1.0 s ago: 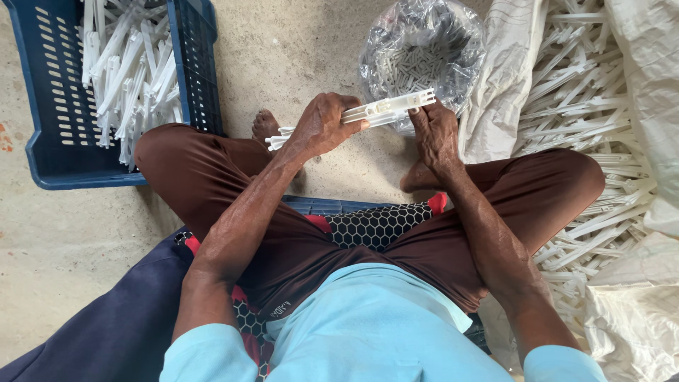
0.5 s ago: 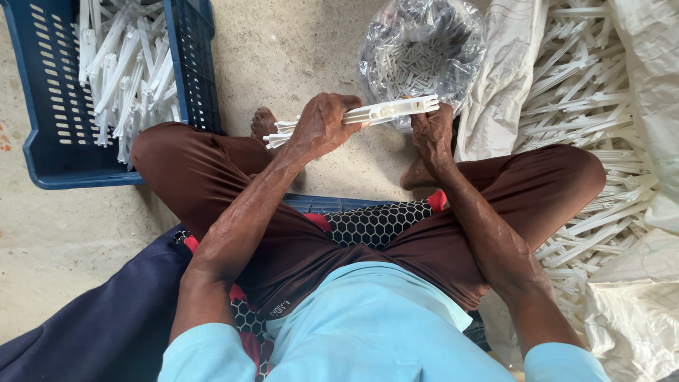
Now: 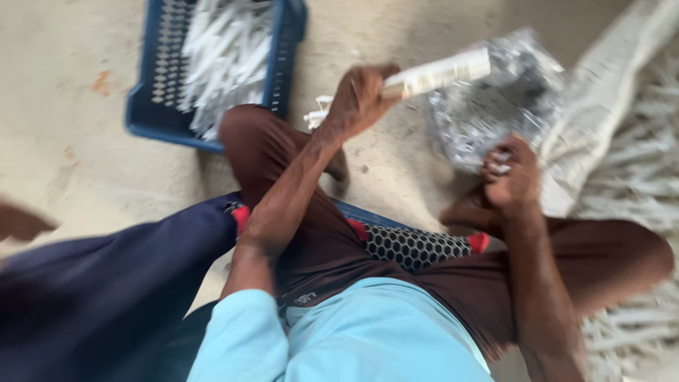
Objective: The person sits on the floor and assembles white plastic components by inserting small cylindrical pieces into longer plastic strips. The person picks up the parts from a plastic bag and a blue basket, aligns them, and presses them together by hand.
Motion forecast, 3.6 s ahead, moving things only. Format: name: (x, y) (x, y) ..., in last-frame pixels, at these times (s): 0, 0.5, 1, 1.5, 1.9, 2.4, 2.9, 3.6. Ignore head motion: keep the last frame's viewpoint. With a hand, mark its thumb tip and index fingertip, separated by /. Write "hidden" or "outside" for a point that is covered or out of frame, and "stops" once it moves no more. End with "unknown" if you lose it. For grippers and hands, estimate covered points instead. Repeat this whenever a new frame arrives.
long white plastic strip: (435, 74) outside hidden hidden hidden hidden hidden hidden
bunch of white plastic strips: (355, 103) (232, 17) (436, 98) (432, 119) (427, 118) (431, 125) (435, 132) (429, 136)
handful of small white cylindrical pieces: (501, 161) (503, 154) (522, 149) (517, 144) (518, 136) (517, 135) (522, 138) (512, 143)
left hand: (404, 91)/(398, 79) outside (431, 116)/(425, 107) (424, 127)/(427, 118) (424, 120)/(424, 117) (430, 129)/(427, 125) (431, 135)/(429, 128) (431, 138)/(427, 135)
right hand: (513, 136)/(505, 149) (506, 145)/(508, 142) (529, 138)/(524, 134) (526, 136)/(522, 133) (519, 138)/(523, 127) (522, 135)/(518, 130) (513, 135)/(515, 134) (502, 135)/(506, 143)

